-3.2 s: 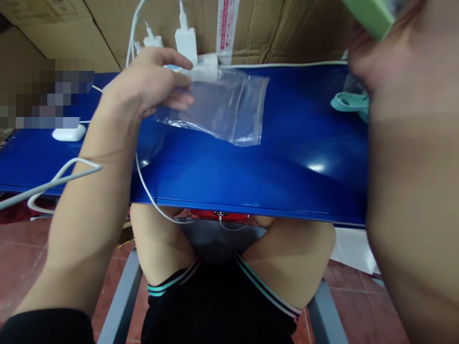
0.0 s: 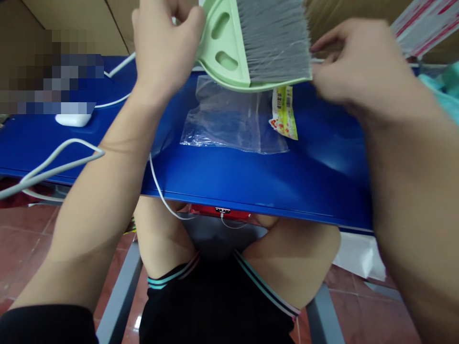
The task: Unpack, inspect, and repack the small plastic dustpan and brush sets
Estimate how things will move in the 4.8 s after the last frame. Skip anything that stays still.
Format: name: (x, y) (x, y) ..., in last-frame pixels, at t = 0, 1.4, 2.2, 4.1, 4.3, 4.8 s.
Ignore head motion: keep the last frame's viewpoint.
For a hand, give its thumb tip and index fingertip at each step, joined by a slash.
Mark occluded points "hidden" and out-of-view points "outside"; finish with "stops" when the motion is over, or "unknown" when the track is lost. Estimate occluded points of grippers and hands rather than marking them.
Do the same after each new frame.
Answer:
light green plastic dustpan: (247, 48) (274, 38) (278, 38) (279, 57) (283, 60) (306, 8)
green hand brush with grey bristles: (242, 40) (264, 27) (263, 24) (261, 25) (259, 23) outside
left hand: (186, 34)/(181, 30) (188, 51)/(192, 32) (202, 36)/(189, 24) (195, 37)/(192, 42) (199, 37)/(193, 41) (177, 6)/(183, 9)

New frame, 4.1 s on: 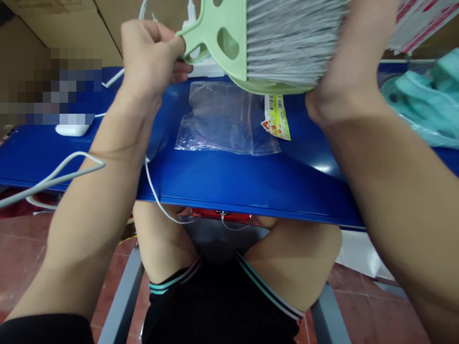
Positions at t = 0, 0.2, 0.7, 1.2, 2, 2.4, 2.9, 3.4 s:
light green plastic dustpan: (264, 62) (267, 66) (285, 17) (224, 102) (220, 111) stops
green hand brush with grey bristles: (245, 33) (243, 32) outside outside (261, 24) (248, 30) (253, 20) (258, 7)
left hand: (184, 48)/(181, 53) (187, 47)/(182, 52) (165, 20)/(170, 24) (166, 0)/(165, 20) (175, 33)/(175, 30) (184, 38)/(182, 32) unknown

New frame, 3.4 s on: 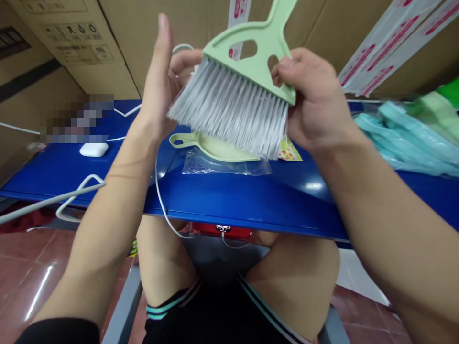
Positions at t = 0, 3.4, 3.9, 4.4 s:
green hand brush with grey bristles: (247, 81) (225, 119) (229, 116) (251, 92)
right hand: (267, 65)/(267, 89) (228, 107)/(214, 114) (228, 108)/(227, 109) (256, 62)/(219, 59)

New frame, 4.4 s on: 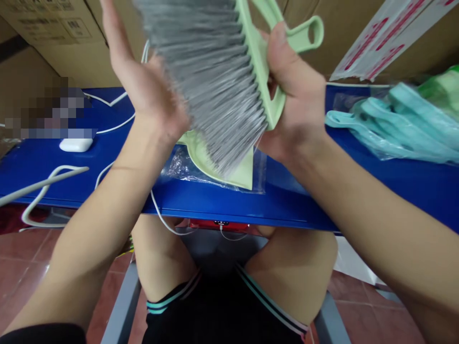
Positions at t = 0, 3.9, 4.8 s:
light green plastic dustpan: (219, 162) (219, 162) (220, 148)
green hand brush with grey bristles: (251, 67) (318, 42) (271, 67)
left hand: (102, 25)/outside (218, 135)/(213, 105) (195, 125)/(202, 114)
right hand: (258, 23)/(211, 23) (356, 0)/(290, 28) (298, 21)/(294, 53)

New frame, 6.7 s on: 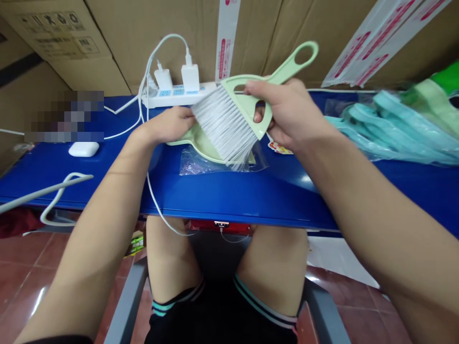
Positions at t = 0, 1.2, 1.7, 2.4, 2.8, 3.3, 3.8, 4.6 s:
green hand brush with grey bristles: (240, 111) (242, 112) (246, 102) (245, 107) (238, 98) (232, 102) (230, 98) (231, 107)
right hand: (237, 84)/(243, 94) (236, 93)/(249, 100) (249, 90)/(265, 87) (246, 91)/(262, 92) (240, 84)/(250, 93) (233, 91)/(236, 94) (228, 95)/(230, 96) (232, 96)/(235, 95)

